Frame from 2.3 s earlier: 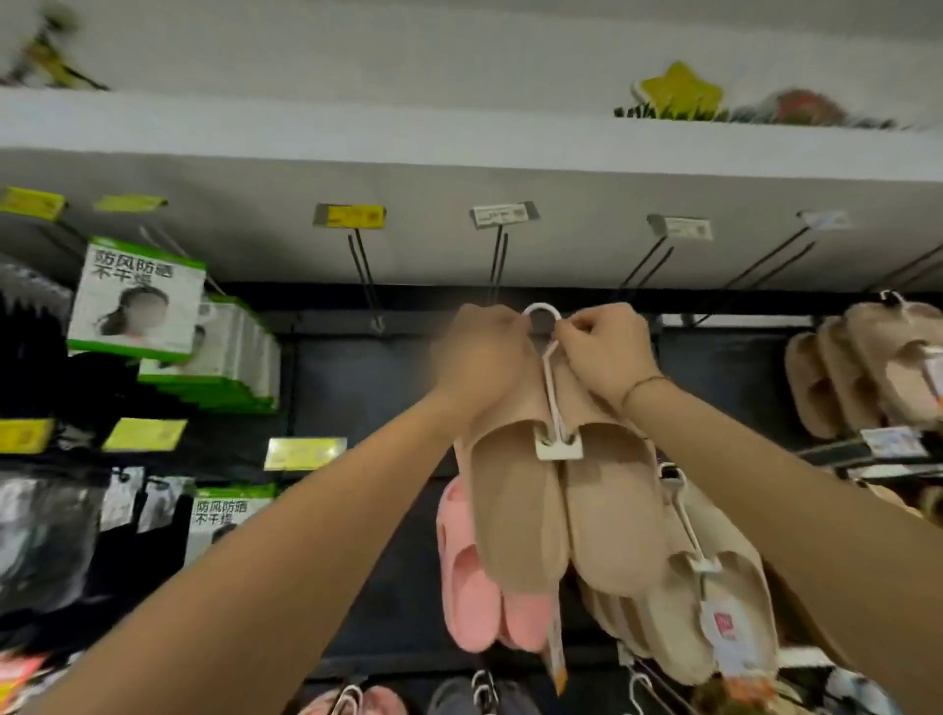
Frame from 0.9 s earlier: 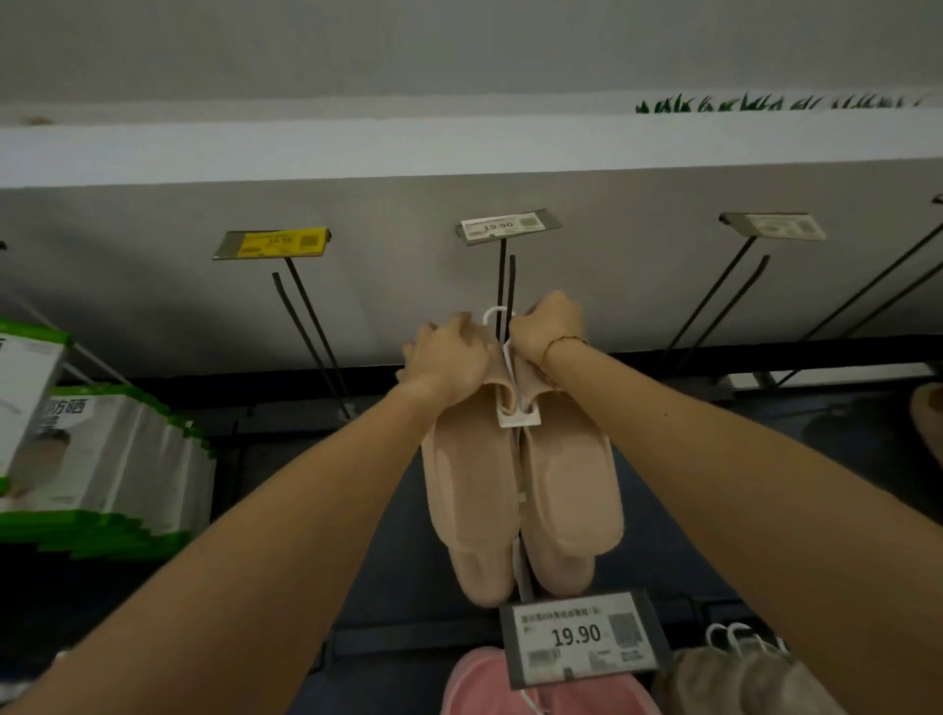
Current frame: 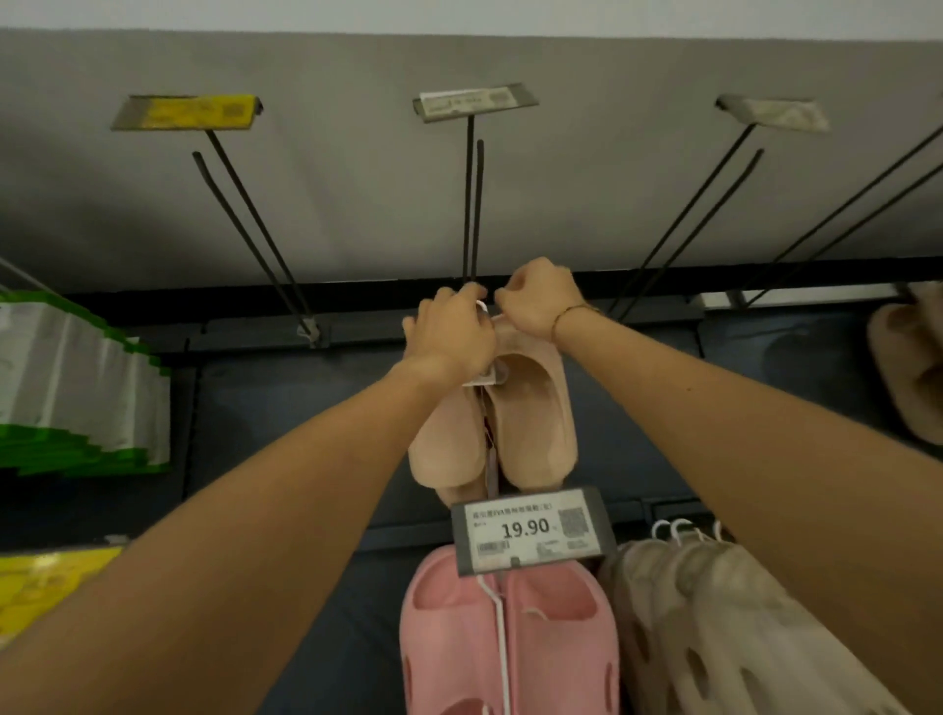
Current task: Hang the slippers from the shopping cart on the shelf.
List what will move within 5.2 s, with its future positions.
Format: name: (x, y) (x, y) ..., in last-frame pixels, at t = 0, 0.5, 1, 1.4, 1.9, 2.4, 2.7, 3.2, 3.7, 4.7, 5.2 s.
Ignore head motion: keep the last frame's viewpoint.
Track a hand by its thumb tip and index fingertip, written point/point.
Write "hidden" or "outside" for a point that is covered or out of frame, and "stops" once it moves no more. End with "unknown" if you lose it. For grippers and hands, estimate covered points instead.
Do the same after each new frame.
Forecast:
beige slippers: (494, 413) (541, 411) stops
beige slippers: hidden hidden hidden hidden hidden hidden hidden hidden hidden (501, 348) (488, 332)
left hand: (486, 310)/(484, 293) outside unknown
right hand: (501, 292)/(508, 306) outside unknown

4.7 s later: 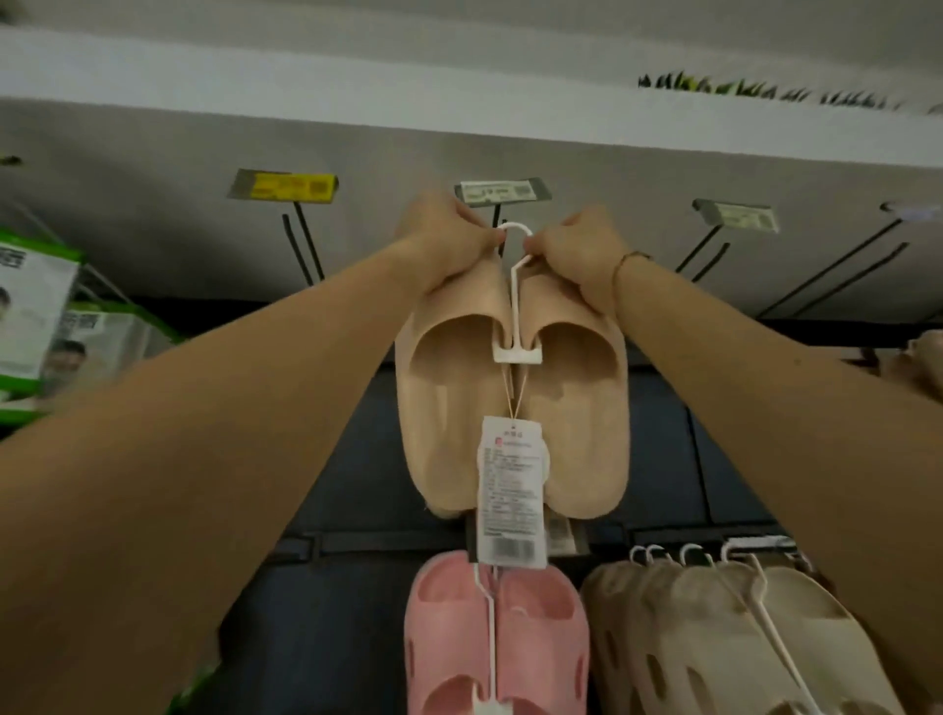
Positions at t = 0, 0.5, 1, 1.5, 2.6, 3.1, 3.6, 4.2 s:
beige slippers: (513, 391) (501, 372) (493, 435) (507, 419) stops
left hand: (507, 231)/(498, 236) (484, 241)/(478, 246) (473, 337)/(479, 337) (580, 372)/(581, 354) unknown
right hand: (527, 245)/(530, 255) (511, 249)/(512, 262) (501, 331)/(502, 338) (616, 342)/(620, 362) unknown

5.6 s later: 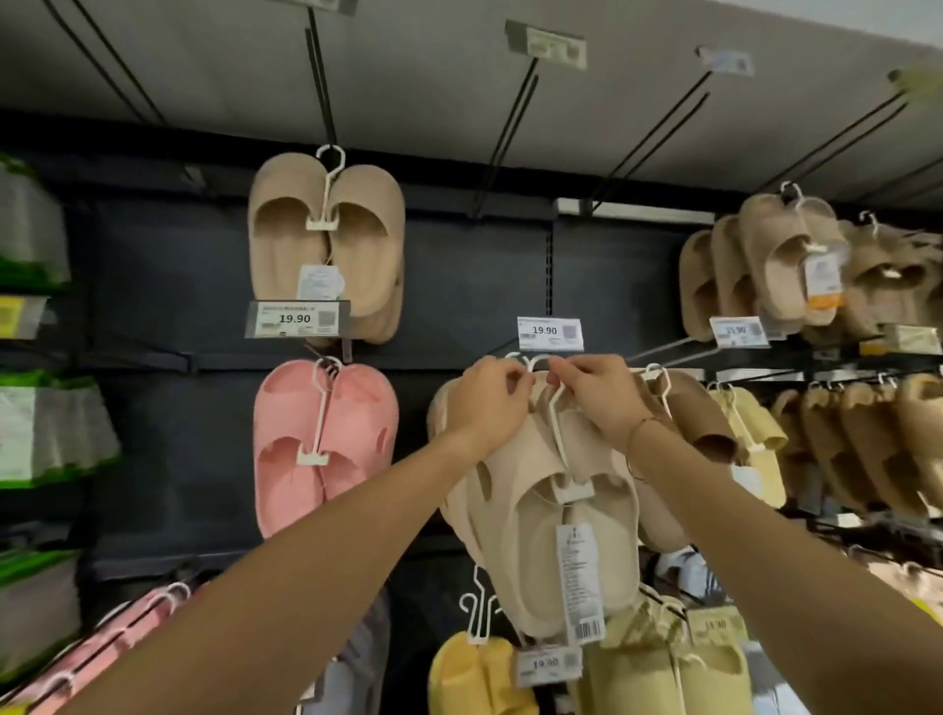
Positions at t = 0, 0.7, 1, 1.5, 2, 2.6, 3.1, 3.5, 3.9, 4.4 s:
cream slippers with side holes: (553, 509) (555, 492) (557, 497) (551, 482) (539, 471) stops
left hand: (529, 371)/(530, 388) (524, 355)/(526, 359) (525, 362)/(525, 371) (511, 367)/(498, 361) (748, 506)/(739, 500) outside unknown
right hand: (553, 360)/(550, 387) (554, 354)/(536, 350) (555, 359)/(540, 371) (580, 356)/(568, 354) (755, 481)/(754, 486) unknown

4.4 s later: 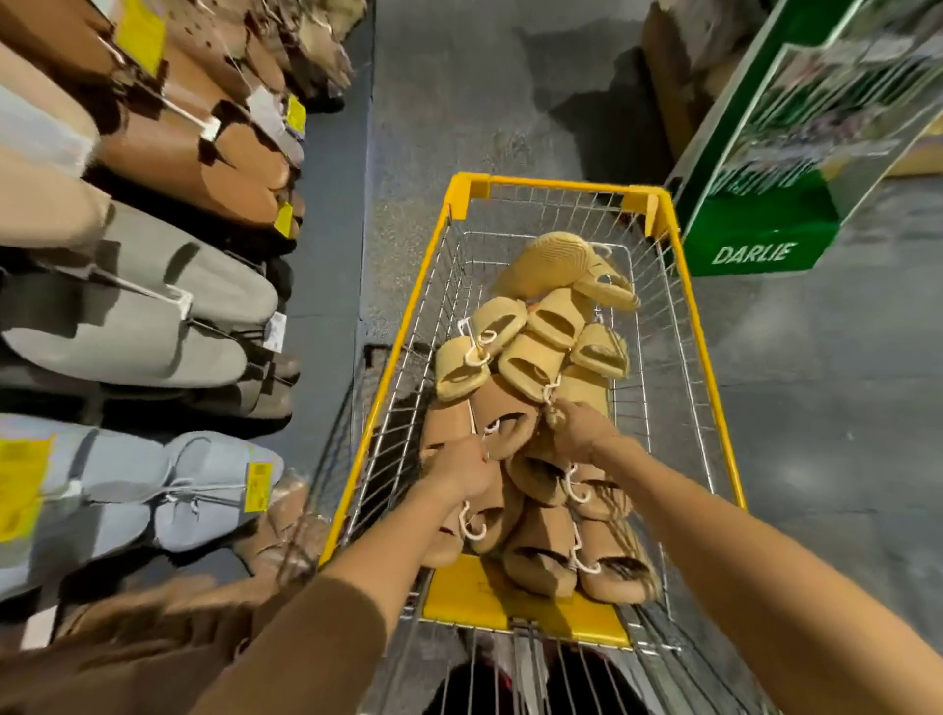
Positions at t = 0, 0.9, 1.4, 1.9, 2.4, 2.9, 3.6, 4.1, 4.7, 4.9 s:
yellow slippers: (554, 379) (554, 379) (517, 95) outside hidden hidden hidden hidden hidden hidden
shopping cart with yellow rim: (538, 420) (514, 255) (508, 223) (498, 199) stops
left hand: (490, 454)/(483, 461) (499, 288)/(496, 294) (506, 224)/(507, 230) outside outside unknown
right hand: (553, 437)/(554, 408) (528, 235)/(521, 215) (521, 130)/(531, 150) outside unknown

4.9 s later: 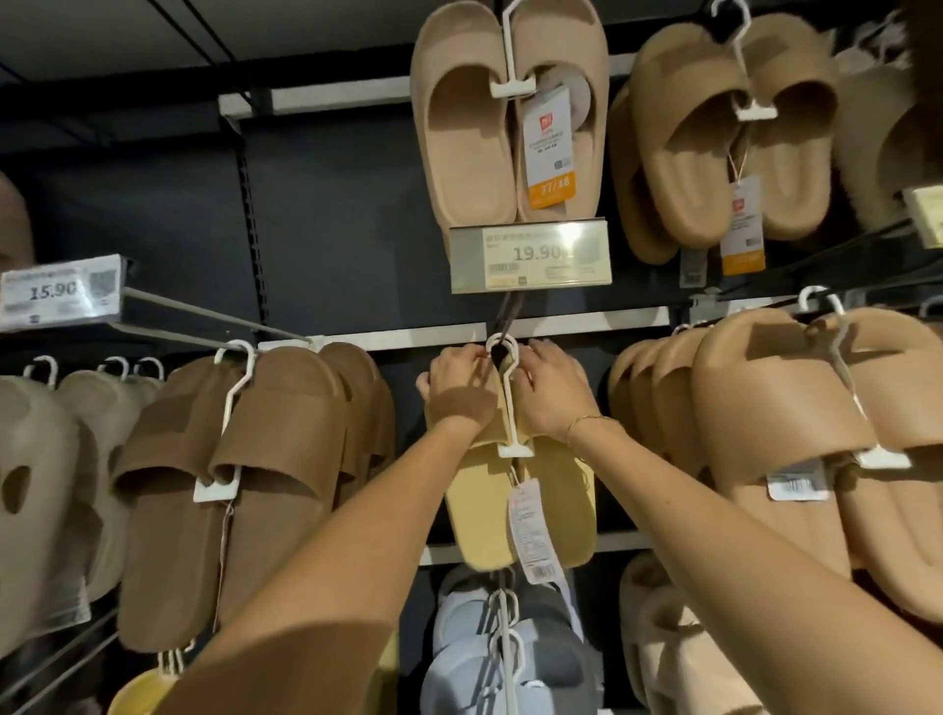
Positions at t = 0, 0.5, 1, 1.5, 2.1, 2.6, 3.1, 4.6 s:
yellow slippers: (519, 472) (501, 516) (501, 516) (501, 516) (501, 516) (501, 516) (501, 516) hidden
yellow slippers: hidden hidden hidden hidden hidden hidden outside (506, 458)
left hand: (485, 364)/(487, 355) (708, 664)/(697, 650) unknown
right hand: (515, 365)/(512, 353) (720, 690)/(726, 679) unknown

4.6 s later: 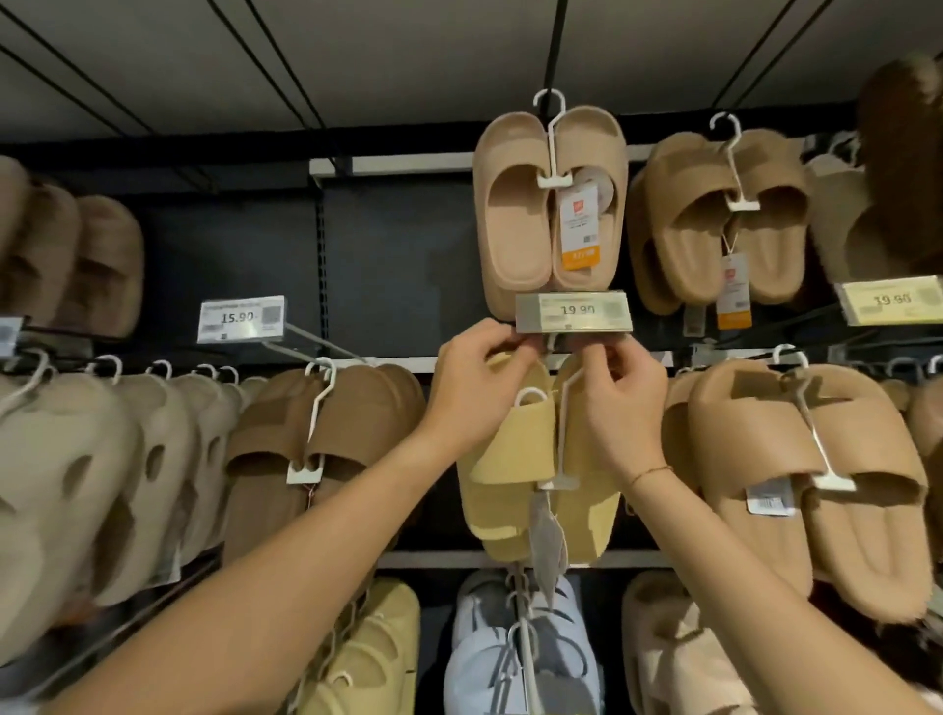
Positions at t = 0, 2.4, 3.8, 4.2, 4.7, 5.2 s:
yellow slippers: (539, 464) hidden hidden hidden hidden (688, 597)

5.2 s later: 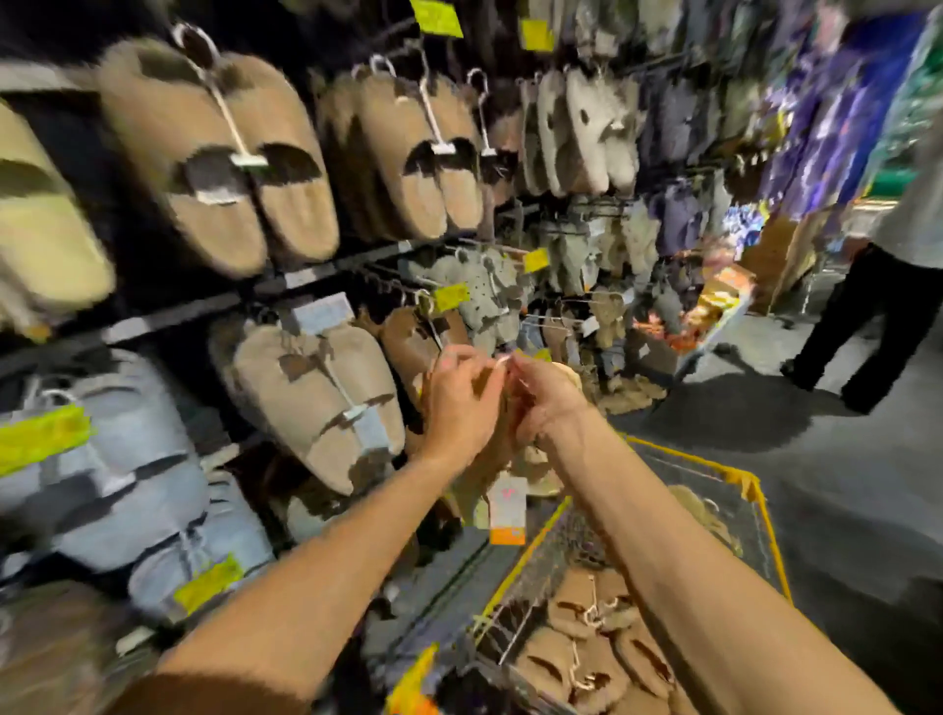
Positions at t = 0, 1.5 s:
yellow slippers: (498, 450) outside
left hand: (498, 365)/(495, 372) outside
right hand: (515, 360)/(506, 369) outside

